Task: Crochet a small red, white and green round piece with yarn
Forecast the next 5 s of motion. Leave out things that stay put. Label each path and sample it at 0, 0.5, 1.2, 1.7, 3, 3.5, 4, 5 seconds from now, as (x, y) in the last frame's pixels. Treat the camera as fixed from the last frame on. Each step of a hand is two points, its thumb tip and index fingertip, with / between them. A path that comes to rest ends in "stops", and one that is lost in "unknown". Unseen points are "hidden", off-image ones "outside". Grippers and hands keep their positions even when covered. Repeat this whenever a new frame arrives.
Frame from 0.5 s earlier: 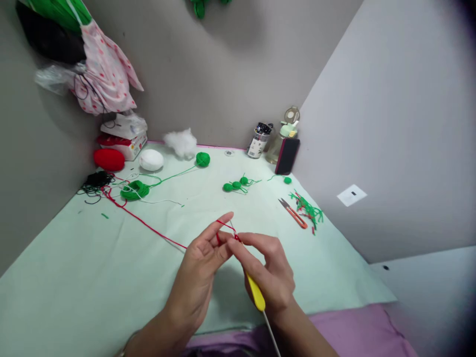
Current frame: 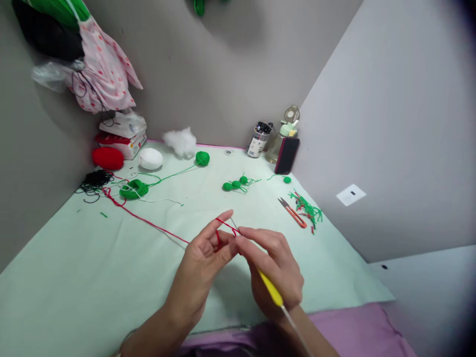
yellow-handled crochet hook: (270, 288) (261, 296) (259, 291) (270, 281) (283, 234) (296, 243) (296, 245) (289, 240)
small red crochet piece with its yarn: (236, 235) (232, 239) (236, 239) (237, 250) (233, 238) (231, 237) (233, 239) (234, 244)
right hand: (246, 248)/(234, 241) (244, 255)/(230, 246) (240, 255)/(229, 244) (249, 247)/(236, 239) (261, 231)/(252, 230) (269, 236)/(260, 237) (267, 239)/(257, 239) (268, 237)/(257, 240)

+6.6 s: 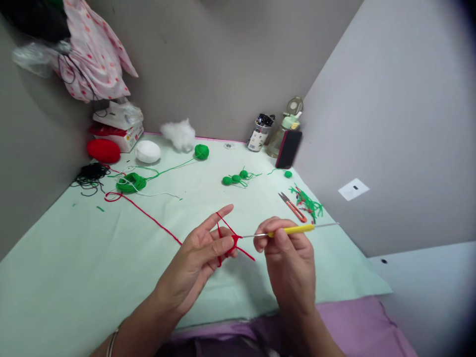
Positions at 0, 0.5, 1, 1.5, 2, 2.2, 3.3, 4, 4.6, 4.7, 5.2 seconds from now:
yellow-handled crochet hook: (293, 230) (283, 234) (281, 228) (296, 261) (285, 245) (279, 274) (289, 256) (300, 239) (302, 243) (292, 234) (291, 231)
small red crochet piece with its yarn: (234, 242) (240, 240) (237, 239) (236, 238) (242, 239) (239, 244) (244, 243) (238, 237) (237, 235) (236, 238) (237, 240)
left hand: (240, 235)/(231, 206) (244, 238)/(223, 200) (237, 231)/(233, 205) (237, 230)/(234, 210) (243, 232)/(236, 209) (241, 230)/(238, 211) (245, 235)/(237, 208) (240, 228)/(238, 211) stops
right hand: (274, 229)/(263, 234) (258, 232)/(248, 232) (262, 228)/(252, 231) (259, 244)/(245, 239) (252, 238)/(242, 235) (248, 246)/(238, 238) (255, 238)/(247, 233) (269, 235)/(256, 234) (270, 234)/(261, 232) (269, 232)/(258, 232) (268, 230)/(256, 230)

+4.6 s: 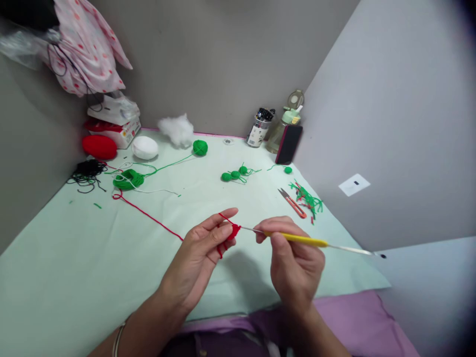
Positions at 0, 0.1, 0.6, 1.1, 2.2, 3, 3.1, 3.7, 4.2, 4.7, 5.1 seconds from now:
yellow-handled crochet hook: (300, 239) (290, 229) (290, 226) (285, 224) (301, 244) (267, 271) (286, 259) (286, 261) (276, 274) (289, 229) (299, 230)
small red crochet piece with its yarn: (234, 231) (234, 234) (235, 236) (236, 241) (234, 233) (239, 237) (243, 238) (240, 238) (238, 239) (236, 238) (232, 232)
left hand: (236, 223)/(236, 210) (238, 223)/(234, 207) (238, 224)/(235, 208) (238, 228)/(241, 207) (238, 223)/(238, 210) (242, 228)/(232, 202) (244, 229)/(238, 206) (241, 227)/(242, 212) (244, 228)/(240, 210) (239, 227)/(235, 210) (238, 224)/(239, 212)
right hand: (268, 230)/(259, 228) (267, 228)/(256, 228) (266, 226)/(254, 226) (267, 225)/(253, 229) (266, 234)/(257, 230) (246, 237)/(235, 229) (253, 235)/(243, 229) (255, 241)/(243, 233) (248, 241)/(236, 234) (265, 228)/(255, 228) (272, 225)/(263, 224)

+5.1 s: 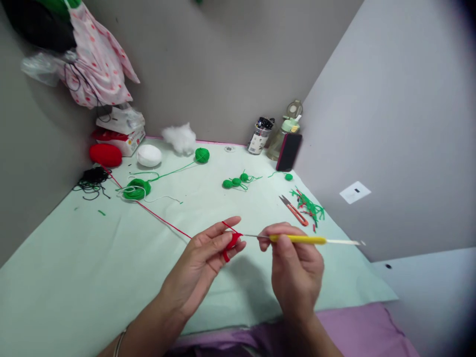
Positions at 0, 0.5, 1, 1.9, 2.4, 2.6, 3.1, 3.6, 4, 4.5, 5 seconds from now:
yellow-handled crochet hook: (300, 239) (279, 231) (280, 215) (281, 221) (280, 230) (279, 235) (277, 237) (275, 232) (273, 222) (273, 223) (267, 220)
small red crochet piece with its yarn: (234, 240) (236, 223) (233, 223) (232, 224) (231, 226) (231, 227) (230, 227) (229, 227) (230, 227) (228, 225) (235, 225)
left hand: (240, 233)/(241, 220) (242, 214)/(238, 195) (236, 214)/(229, 197) (233, 219)/(230, 202) (236, 220)/(230, 204) (234, 221)/(229, 205) (233, 223)/(230, 205) (225, 224)/(230, 204) (229, 226)/(229, 205) (224, 224)/(226, 206) (237, 223)/(229, 205)
right hand: (274, 234)/(264, 233) (246, 220)/(238, 216) (259, 213)/(247, 217) (256, 216)/(245, 222) (250, 225)/(238, 230) (247, 227)/(235, 231) (245, 227)/(235, 233) (244, 226)/(235, 232) (247, 220)/(237, 228) (247, 218)/(237, 227) (245, 217)/(236, 221)

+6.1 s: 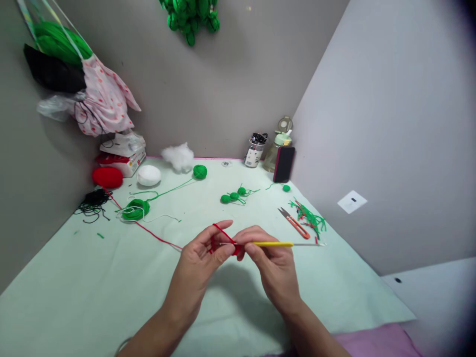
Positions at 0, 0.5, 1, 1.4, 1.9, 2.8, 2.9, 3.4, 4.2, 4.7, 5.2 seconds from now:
yellow-handled crochet hook: (271, 244) (291, 293) (294, 260) (291, 260) (287, 255) (262, 241) (252, 231) (236, 236) (234, 242) (221, 266) (213, 262)
small red crochet piece with its yarn: (239, 251) (240, 265) (235, 264) (235, 264) (240, 265) (232, 253) (225, 242) (214, 234) (212, 243) (211, 242) (208, 241)
left hand: (233, 237)/(231, 223) (242, 250)/(237, 227) (236, 253)/(232, 229) (243, 260)/(232, 221) (248, 263)/(242, 230) (237, 238)/(232, 238) (233, 229)/(224, 236) (221, 223)/(215, 227) (218, 230)/(215, 240) (223, 239)/(216, 242) (215, 230)/(216, 238)
right hand: (246, 241)/(235, 242) (253, 269)/(244, 260) (266, 256)/(254, 259) (263, 257)/(252, 260) (262, 249)/(252, 257) (234, 237)/(230, 235) (223, 238)/(227, 226) (230, 216)/(232, 231) (225, 217)/(230, 233) (231, 213)/(231, 226) (214, 240)/(210, 249)

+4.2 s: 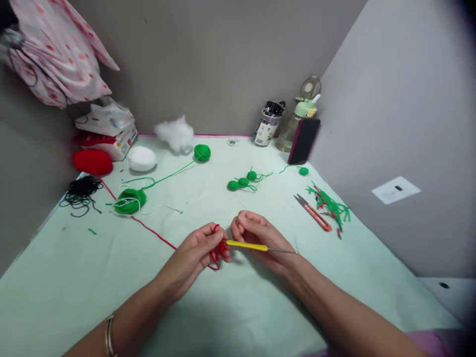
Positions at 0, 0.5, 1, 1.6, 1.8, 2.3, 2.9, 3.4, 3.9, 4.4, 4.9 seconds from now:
yellow-handled crochet hook: (248, 246) (233, 277) (223, 271) (216, 270) (216, 271) (216, 274) (216, 274) (216, 274) (219, 269) stops
left hand: (227, 232)/(224, 241) (235, 244)/(225, 245) (224, 232)/(225, 239) (224, 232)/(214, 235) (226, 234)/(218, 232) (229, 239)/(221, 234) (229, 237)/(221, 238) (229, 236)/(217, 235) (225, 233)/(219, 238) (225, 232)/(221, 241) (223, 233)/(213, 241)
right hand: (236, 217)/(242, 234) (246, 213)/(245, 227) (224, 246)/(219, 256) (228, 235)/(221, 241) (226, 232)/(222, 236) (224, 236)/(224, 234) (224, 234)/(223, 235) (218, 238)/(219, 238) (222, 235)/(219, 238) (223, 236)/(220, 240) (220, 236)/(223, 231)

